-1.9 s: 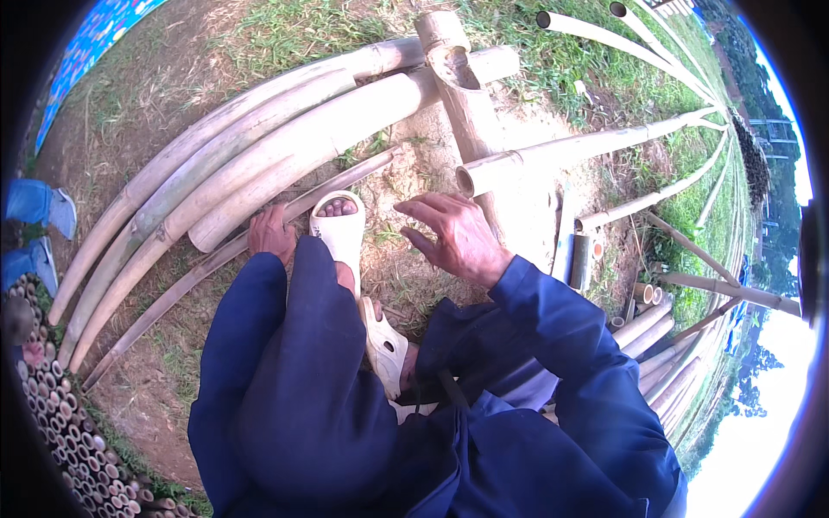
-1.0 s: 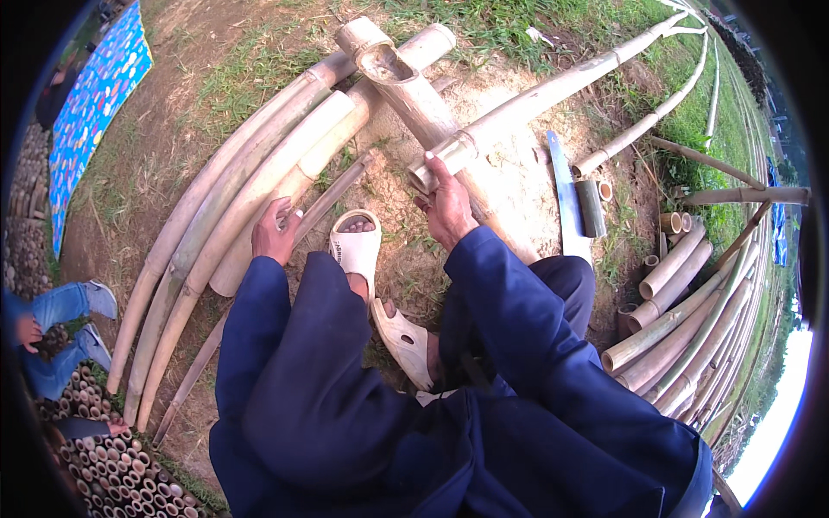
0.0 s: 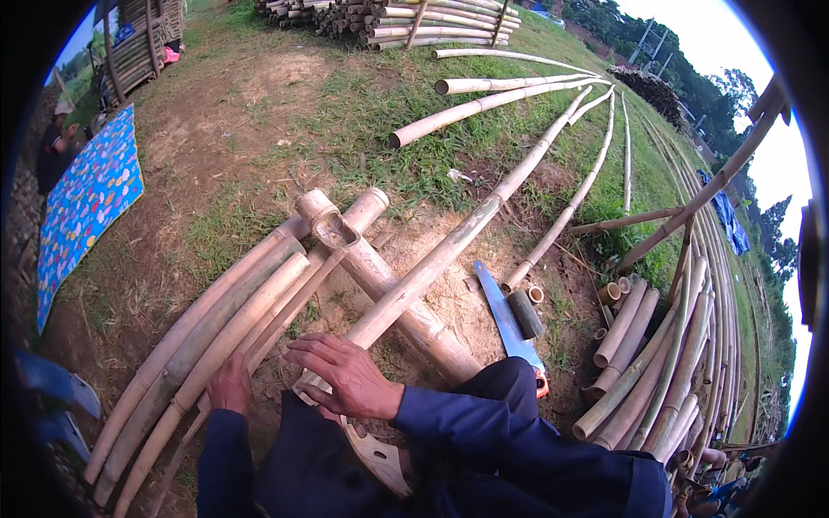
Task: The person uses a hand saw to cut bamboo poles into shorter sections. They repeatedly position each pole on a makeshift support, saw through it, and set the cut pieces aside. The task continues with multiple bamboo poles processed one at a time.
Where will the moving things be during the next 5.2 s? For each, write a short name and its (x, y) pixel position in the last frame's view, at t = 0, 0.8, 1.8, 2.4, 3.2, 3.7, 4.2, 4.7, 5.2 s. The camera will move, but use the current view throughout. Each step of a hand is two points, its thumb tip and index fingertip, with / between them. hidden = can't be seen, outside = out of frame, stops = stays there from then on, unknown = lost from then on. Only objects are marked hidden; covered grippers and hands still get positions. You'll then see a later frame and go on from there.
thin bamboo measuring stick: (263, 346) (286, 382) (422, 327) (544, 222) (552, 233) (539, 265) (523, 275) (485, 266) (398, 278)
long thick bamboo pole: (473, 227) (473, 227) (473, 227) (473, 227) (470, 224) (449, 234) (415, 271) (433, 268) (433, 268)
left hand: (246, 372)/(239, 360) (227, 454)/(203, 443) outside/(184, 496) (461, 301)/(446, 278) (375, 353)/(347, 326) (249, 428)/(237, 400) (172, 503)/(155, 479) (190, 408)/(178, 381) (235, 408)/(217, 387)
right hand: (304, 382)/(296, 354) (511, 172)/(510, 168) (474, 258)/(477, 251) (481, 243)/(485, 237) (519, 259)/(528, 262) (506, 300)/(505, 296) (473, 325)/(474, 319) (392, 324)/(395, 319) (375, 337)/(397, 313)

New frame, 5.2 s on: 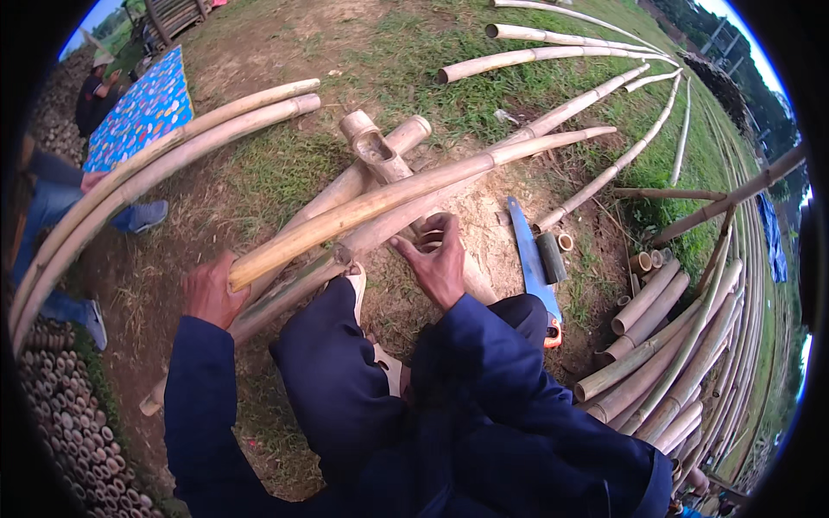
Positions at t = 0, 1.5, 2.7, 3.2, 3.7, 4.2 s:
thin bamboo measuring stick: (421, 185) (261, 286) (355, 243) (390, 212) stops
long thick bamboo pole: (408, 215) (408, 215) (408, 210) (445, 189) (442, 191) (418, 201)
left hand: (248, 289)/(235, 267) (214, 343)/(190, 334) (328, 253)/(310, 223) (389, 235)/(372, 215) (393, 231)/(374, 217) (393, 248)/(374, 225)
right hand: (390, 236)/(415, 218) (291, 284)/(255, 270) (296, 281)/(289, 268) (279, 291)/(268, 277) (272, 290)/(259, 276) (290, 291)/(278, 280)

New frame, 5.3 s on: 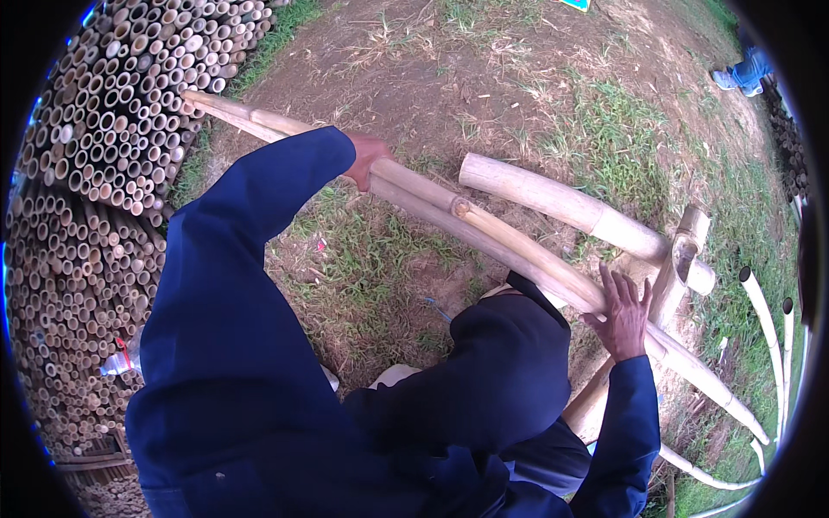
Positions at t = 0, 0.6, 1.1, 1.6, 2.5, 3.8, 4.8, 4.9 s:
thin bamboo measuring stick: (473, 215) (406, 200) (486, 240) (517, 247) (519, 221) (504, 226) (515, 227) (513, 227)
long thick bamboo pole: (531, 269) (483, 259) (610, 307) (626, 318) (632, 310) stops
hand saw with orange handle: (618, 444) (618, 444) (618, 444) (607, 444) (592, 443) (595, 412) (632, 354) (623, 363)
left hand: (362, 192)/(386, 176) (301, 177)/(325, 161) (421, 235)/(438, 195) (419, 200)/(421, 175) (455, 191)/(456, 168) (461, 193)/(457, 172) (457, 213)/(473, 177) (456, 213)/(468, 178)
right hand: (589, 319)/(607, 265) (523, 287)/(533, 250) (510, 281)/(522, 249) (640, 399)/(665, 393) (526, 467)/(536, 464) (551, 458)/(568, 446) (591, 404)/(591, 404) (581, 415)/(582, 415)

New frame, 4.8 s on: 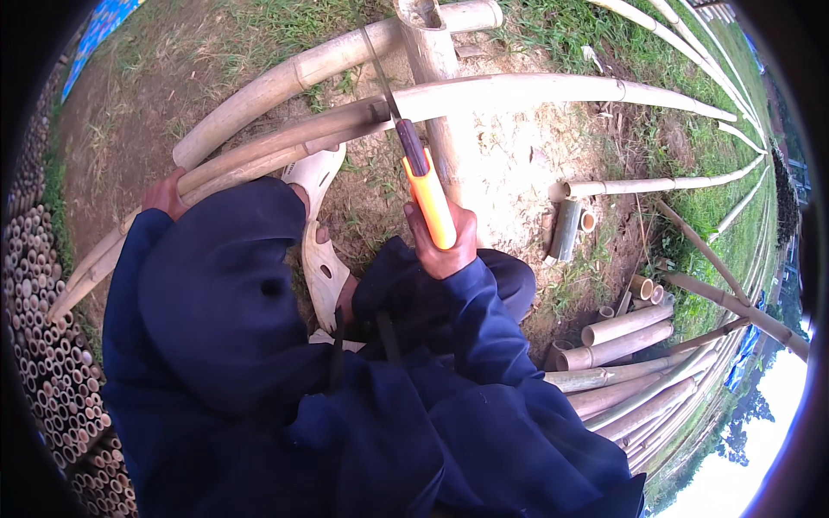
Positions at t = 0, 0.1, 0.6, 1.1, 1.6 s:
long thick bamboo pole: (427, 101) (422, 101) (416, 100) (388, 110) (392, 109)
left hand: (193, 200)/(181, 167) (192, 201)/(179, 171) (189, 188)/(178, 174) (263, 179)/(243, 136) (257, 182)/(242, 138)
right hand: (411, 222)/(416, 220) (413, 241)/(418, 239) (414, 211)/(416, 205) (413, 205)/(416, 206) (421, 230)/(423, 221)

